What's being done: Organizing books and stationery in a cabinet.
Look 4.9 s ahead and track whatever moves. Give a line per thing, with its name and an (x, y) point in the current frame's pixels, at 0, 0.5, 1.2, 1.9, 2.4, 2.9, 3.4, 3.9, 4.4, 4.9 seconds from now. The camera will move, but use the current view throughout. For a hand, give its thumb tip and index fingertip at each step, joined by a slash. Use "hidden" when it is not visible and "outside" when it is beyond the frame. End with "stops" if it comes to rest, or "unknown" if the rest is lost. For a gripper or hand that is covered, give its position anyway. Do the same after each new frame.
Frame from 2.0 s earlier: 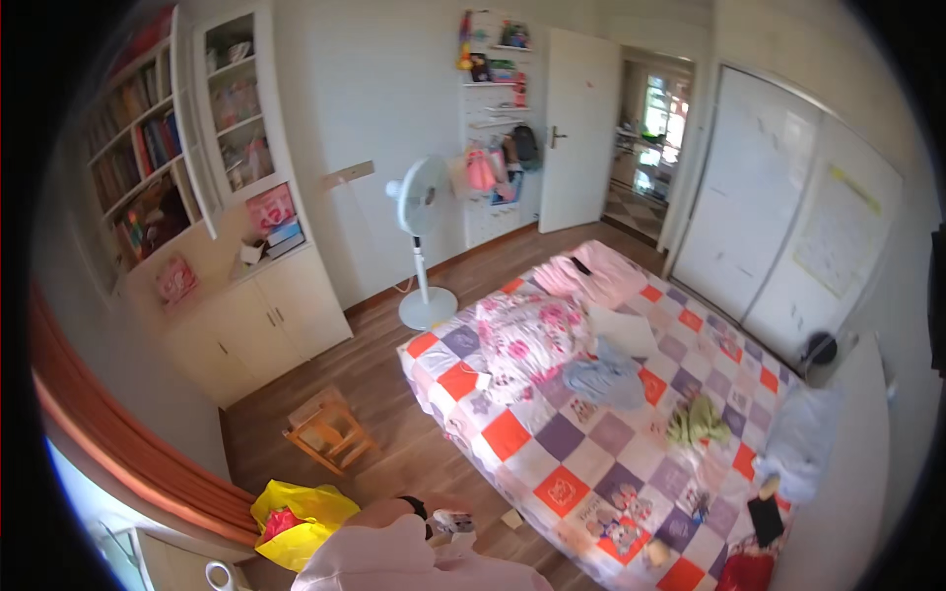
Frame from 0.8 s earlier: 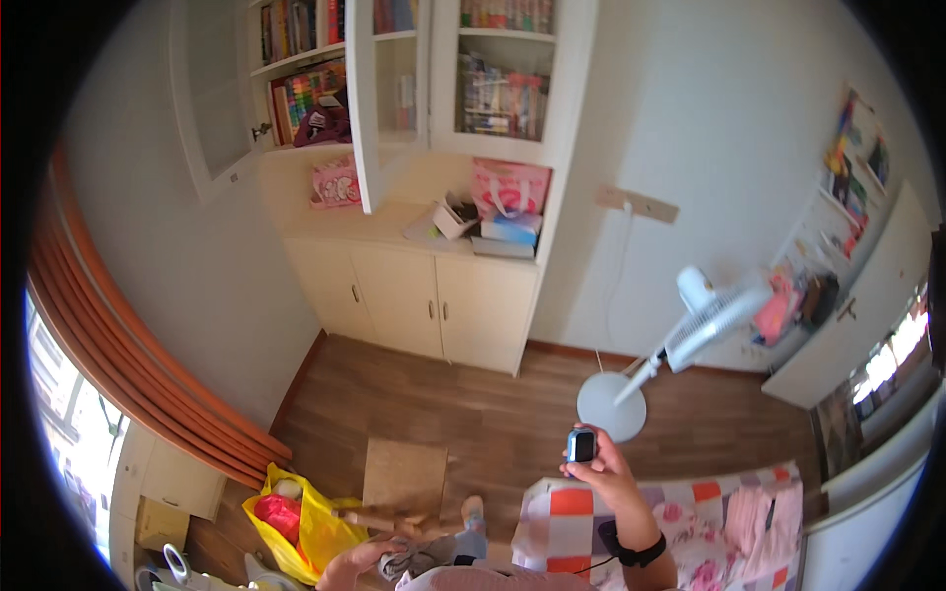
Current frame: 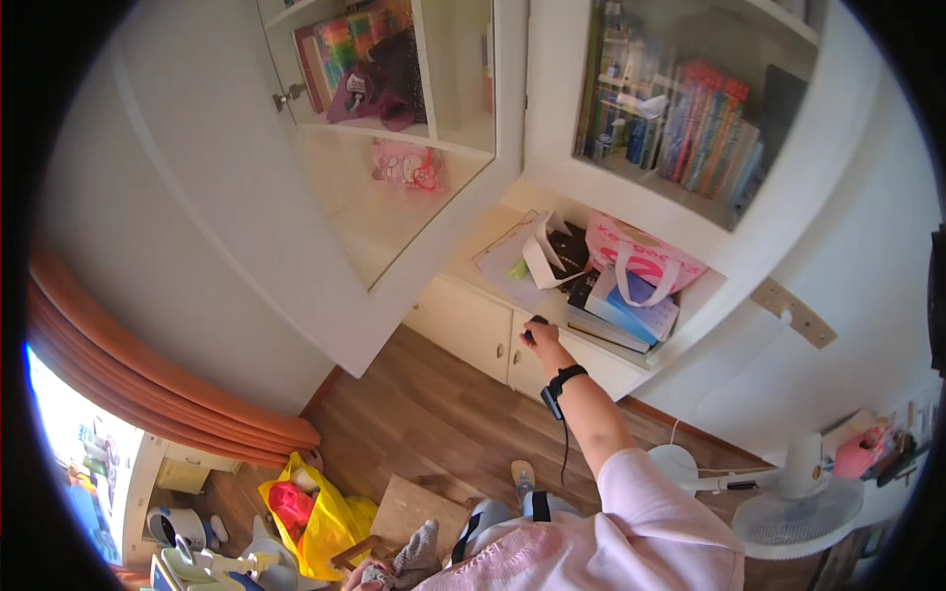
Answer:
blue smartwatch: (535, 327) (567, 294) (553, 294) (562, 294) (556, 294) (554, 294) (554, 286) (554, 295) (487, 269) (501, 258)
gray cleaning cloth: (414, 556) (365, 481) (329, 346) (341, 347) (337, 363) hidden hidden hidden (334, 383) (332, 377)
left hand: (377, 546)/(384, 536) (366, 463)/(372, 455) (335, 338)/(349, 334) (347, 340)/(359, 336) (346, 353)/(356, 346) (350, 358)/(362, 351) (354, 364)/(367, 360) (360, 359)/(375, 354) (347, 369)/(364, 365) (343, 325)/(359, 325)
right hand: (522, 324)/(531, 325) (556, 296)/(576, 297) (553, 304)/(567, 301) (547, 304)/(558, 297) (547, 307)/(550, 309) (551, 300)/(555, 302) (546, 304)/(548, 302) (543, 309)/(549, 300) (499, 279)/(498, 277) (510, 226)/(511, 222)

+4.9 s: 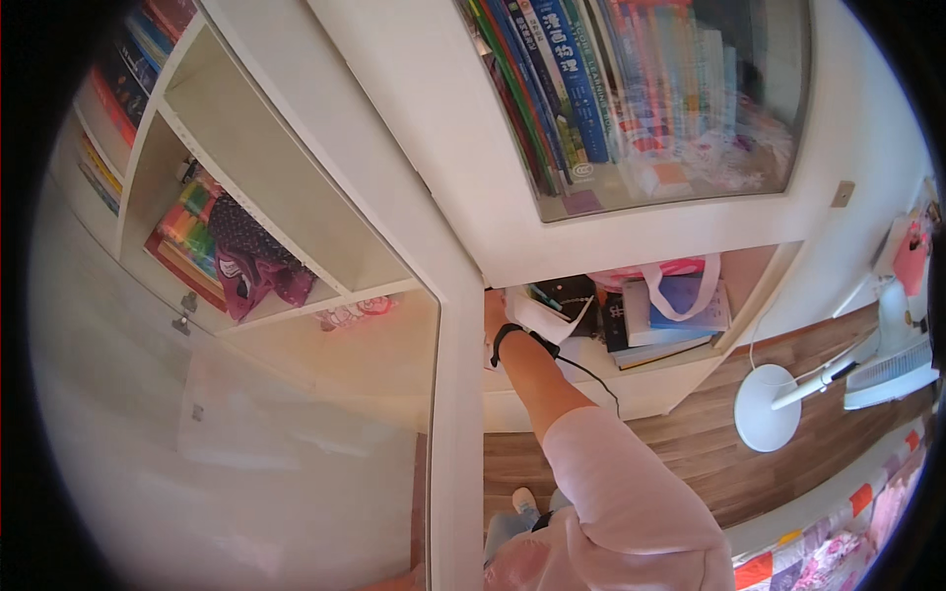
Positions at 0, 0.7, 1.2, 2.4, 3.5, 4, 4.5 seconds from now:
blue smartwatch: (509, 348) (512, 320) stops
gray cleaning cloth: (427, 576) (420, 569) (338, 437) (329, 382) (342, 369) (355, 368) (345, 375)
white glass-paneled cabinet door: (281, 355) (246, 347) (548, 78) (731, 356) stops
magenta cartoon fabric bag: (257, 284) (257, 284) (257, 284) (257, 284) (257, 284) (251, 270) (238, 379)
left hand: (400, 521)/(415, 506) (383, 535)/(401, 519) (305, 437)/(331, 416) (331, 378)/(328, 371) (350, 364)/(344, 353) (359, 380)/(354, 364) (351, 374)/(353, 363)
right hand: (491, 290)/(489, 285) (453, 364)/(458, 355) (493, 406)/(504, 383) (477, 390)/(487, 379) (471, 413)/(481, 401) (262, 304)/(235, 262) (252, 369)/(226, 322)

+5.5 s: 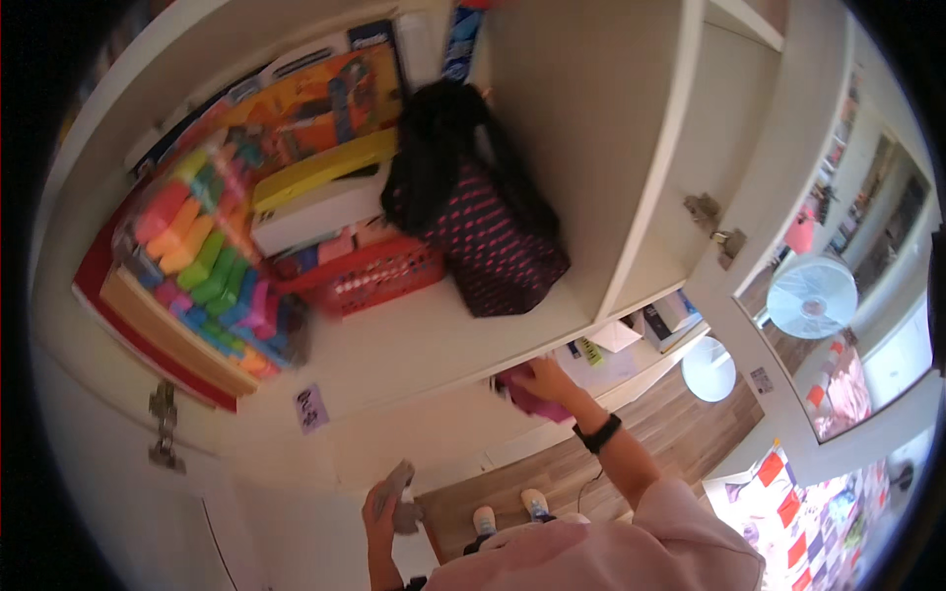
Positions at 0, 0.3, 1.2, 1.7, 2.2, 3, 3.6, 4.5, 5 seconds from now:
gray cleaning cloth: (398, 495) hidden hidden hidden (432, 467) (464, 491) (469, 486) (458, 480) (446, 486)
magenta cartoon fabric bag: (529, 392) (657, 389) outside outside hidden (632, 221) (617, 234) (666, 241) (649, 270)
left hand: (393, 496)/(386, 484) (403, 472)/(412, 478) (404, 487)/(404, 478) (415, 453)/(417, 442) (425, 463)/(428, 455) (450, 477)/(456, 473) (462, 473)/(467, 472) (451, 474)/(450, 464) (440, 483)/(440, 471)
right hand: (519, 379)/(520, 361) (724, 422)/(716, 373) outside unknown

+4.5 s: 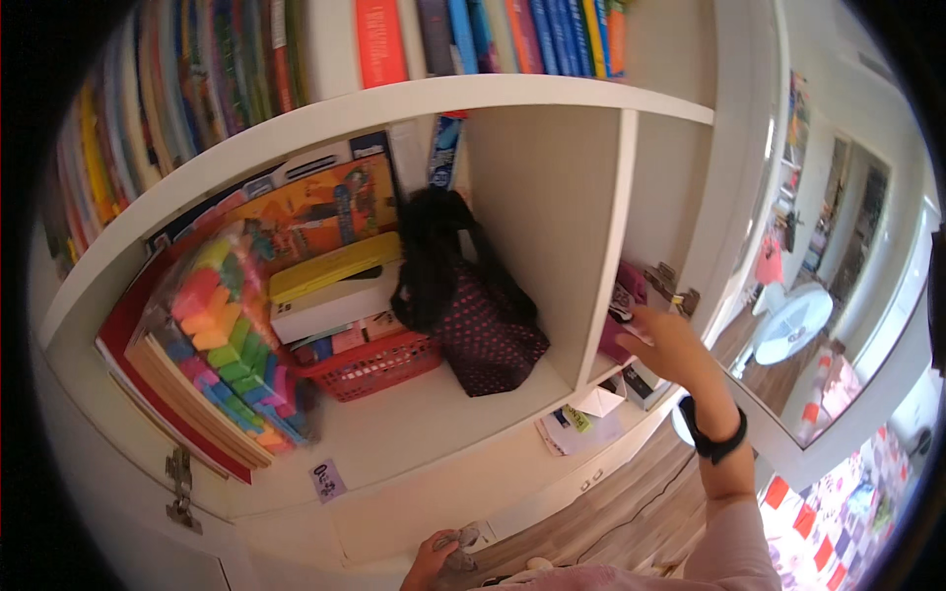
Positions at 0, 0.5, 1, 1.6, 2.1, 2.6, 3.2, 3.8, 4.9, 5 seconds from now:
gray cleaning cloth: (464, 547) (453, 553) (426, 580) (430, 561) (418, 567) (428, 552) (414, 529) (420, 573) (401, 567) (391, 572)
black polka-dot bag: (470, 303) (464, 298) (699, 365) (547, 442) (524, 439) stops
yellow pencil case: (336, 264) (336, 264) (336, 264) (336, 264) (336, 264) (321, 274) (488, 515) (491, 471) (473, 454) (473, 454)
white product box: (337, 304) (337, 304) (337, 304) (337, 304) (337, 304) (337, 304) (337, 304) (337, 304) (344, 293) (365, 285)
left hand: (457, 541)/(455, 533) (447, 550)/(445, 539) (423, 561)/(419, 551) (432, 554)/(427, 543) (417, 559)/(415, 551) (426, 549)/(424, 537) (426, 565)/(413, 538) (424, 574)/(415, 558) (403, 566)/(399, 550) (387, 568)/(386, 553)
right hand: (618, 338)/(625, 316) (495, 327)/(496, 287) (761, 404)/(771, 390) (568, 430)/(568, 421) (535, 478)/(498, 449) (337, 288)/(337, 250) (501, 499)/(477, 522) (473, 471)/(485, 455) (390, 320)/(369, 247) (421, 329)/(393, 230)

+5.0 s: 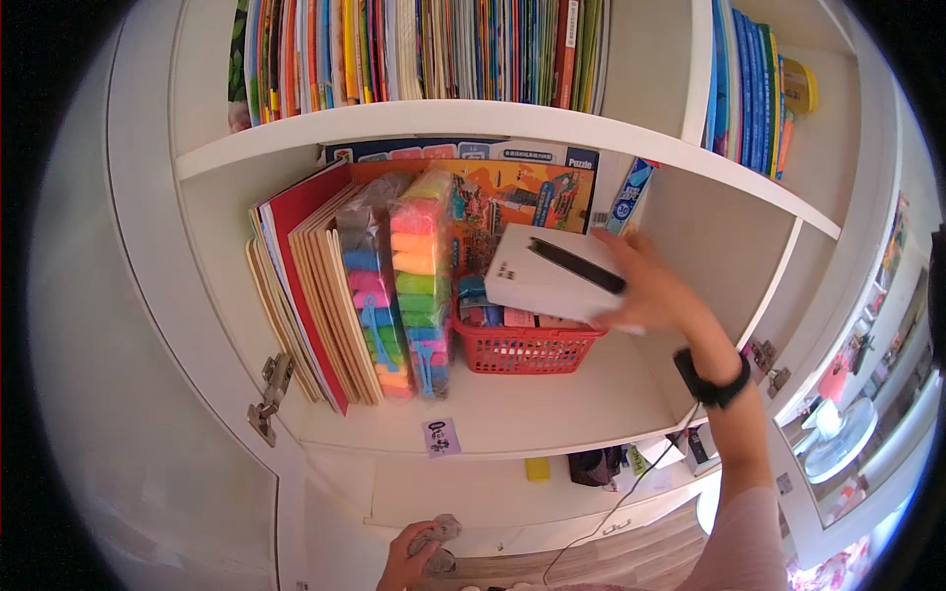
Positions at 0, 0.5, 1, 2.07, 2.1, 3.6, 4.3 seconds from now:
gray cleaning cloth: (436, 544) (530, 563) (619, 540) (655, 515) (656, 514) (435, 535) (418, 548)
white product box: (562, 276) (576, 496) (650, 544) (611, 540) (604, 537) (508, 473) (508, 473)
red plastic stationery basket: (525, 340) (525, 340) (525, 340) (525, 340) (525, 340) (522, 329) (583, 382)
left hand: (436, 538)/(438, 524) (545, 525)/(545, 485) (636, 549)/(647, 531) (614, 503)/(624, 508) (610, 500)/(623, 506) (412, 515)/(441, 506) (393, 529)/(417, 519)
right hand: (593, 330)/(594, 241) (591, 575)/(631, 483) (664, 551)/(654, 539) (664, 536)/(654, 530) (653, 534)/(646, 526) (595, 293)/(596, 296) (665, 384)/(651, 369)

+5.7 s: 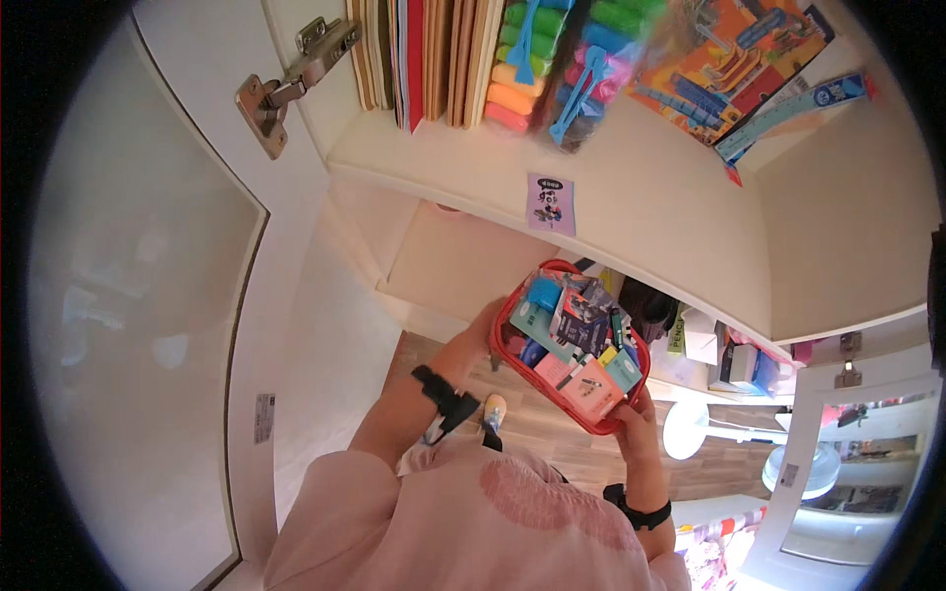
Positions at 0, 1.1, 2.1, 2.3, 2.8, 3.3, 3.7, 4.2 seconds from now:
gray cleaning cloth: hidden (401, 349) (398, 370) (416, 352) (383, 370) (411, 336) (384, 355) (445, 333)
white product box: (587, 267) (587, 267) (585, 313) (505, 259) (460, 239) (466, 240) (466, 240) (609, 346)
red plastic stationery basket: (569, 347) (465, 250) (465, 250) (465, 250) (465, 250) (474, 261) (485, 277) (602, 374)
left hand: (521, 290)/(539, 295) (386, 322)/(408, 319) (390, 338)/(409, 337) (412, 323)/(430, 326) (376, 342)/(396, 340) (401, 308)/(419, 311) (375, 329)/(396, 329) (444, 303)/(457, 308)
right hand: (614, 411)/(624, 376) (541, 301)/(544, 286) (567, 336)/(602, 291) (529, 311)/(534, 239) (495, 272)/(507, 232) (502, 252)/(503, 255) (504, 283)/(504, 280) (598, 398)/(598, 387)

